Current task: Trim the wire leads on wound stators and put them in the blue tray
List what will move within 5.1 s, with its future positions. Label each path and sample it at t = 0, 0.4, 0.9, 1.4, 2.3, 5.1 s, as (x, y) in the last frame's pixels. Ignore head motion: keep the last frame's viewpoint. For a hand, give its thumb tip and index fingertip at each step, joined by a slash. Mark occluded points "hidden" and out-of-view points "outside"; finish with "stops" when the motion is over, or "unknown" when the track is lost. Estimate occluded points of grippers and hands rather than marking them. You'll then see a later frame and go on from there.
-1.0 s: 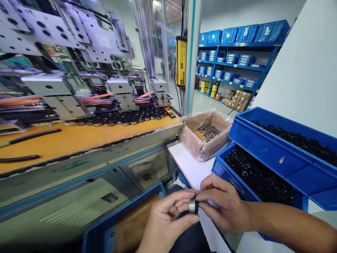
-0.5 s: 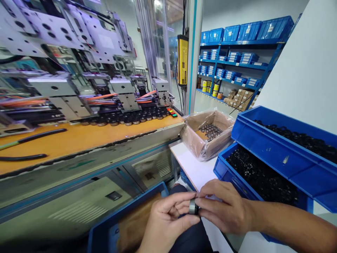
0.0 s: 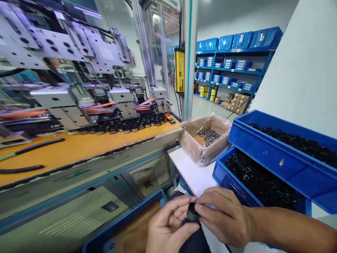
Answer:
silver metal stator core: (192, 214) (191, 216) (173, 210) (179, 203) (192, 212) hidden
black plastic end cap: hidden hidden hidden (247, 143) (198, 211) hidden
left hand: (197, 225)/(188, 202) (190, 220)/(191, 213) (188, 219)/(182, 201) (186, 215)/(183, 195) (199, 224)/(195, 200) (150, 131)/(148, 127)
right hand: (207, 219)/(198, 212) (210, 207)/(202, 197) unknown

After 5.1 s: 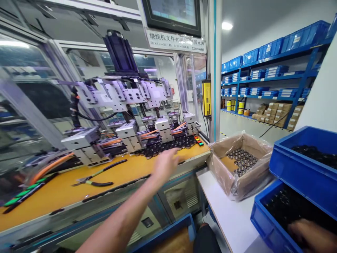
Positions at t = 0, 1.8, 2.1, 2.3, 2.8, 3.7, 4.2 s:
silver metal stator core: hidden hidden (239, 164) (219, 204) outside outside hidden

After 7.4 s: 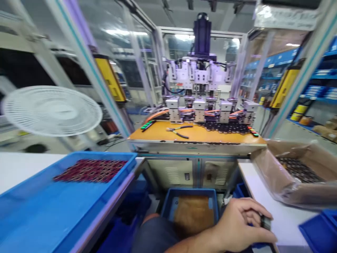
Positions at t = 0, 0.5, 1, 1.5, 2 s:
silver metal stator core: (266, 223) (264, 224) (272, 227) (296, 251) (296, 252)
left hand: outside/(273, 221) outside/(272, 220) (284, 246)/(277, 224) outside/(299, 244) outside/(295, 239)

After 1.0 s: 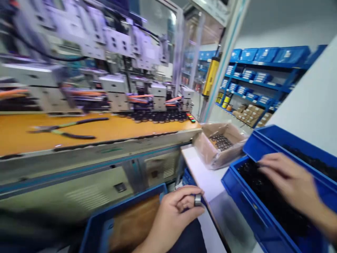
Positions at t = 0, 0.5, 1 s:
silver metal stator core: (198, 200) (213, 208) (212, 210)
black plastic end cap: (258, 165) (222, 207) (220, 210)
left hand: (205, 211)/(202, 195) (221, 220)/(216, 200) (220, 222)/(213, 200)
right hand: (260, 179)/(255, 178) (227, 214)/(224, 216) (226, 217)/(222, 210)

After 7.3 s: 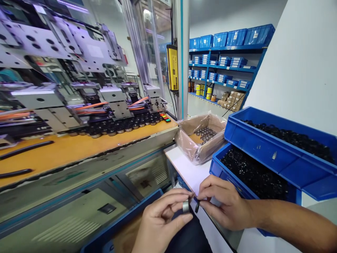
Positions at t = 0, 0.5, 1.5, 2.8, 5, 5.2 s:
silver metal stator core: (186, 205) (193, 207) (190, 207) (190, 211) (177, 201) (186, 205)
black plastic end cap: (197, 205) (198, 207) (196, 208) (195, 212) hidden hidden
left hand: (189, 215)/(188, 201) (199, 218)/(196, 196) (195, 220)/(194, 197) (195, 226)/(193, 199) (186, 216)/(185, 195) (191, 218)/(189, 197)
right hand: (202, 204)/(197, 203) (203, 204)/(197, 200) (202, 210)/(194, 203) (199, 218)/(195, 204) unknown

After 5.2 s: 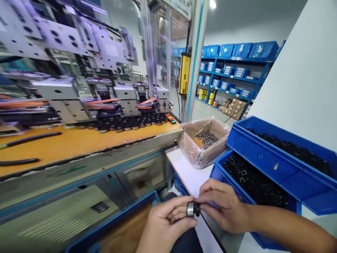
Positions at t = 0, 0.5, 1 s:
silver metal stator core: (190, 209) (191, 207) (196, 215)
left hand: (195, 221)/(193, 201) (200, 217)/(194, 198) (202, 225)/(197, 203)
right hand: (201, 204)/(195, 203) (204, 211)/(198, 204) (208, 222)/(200, 211)

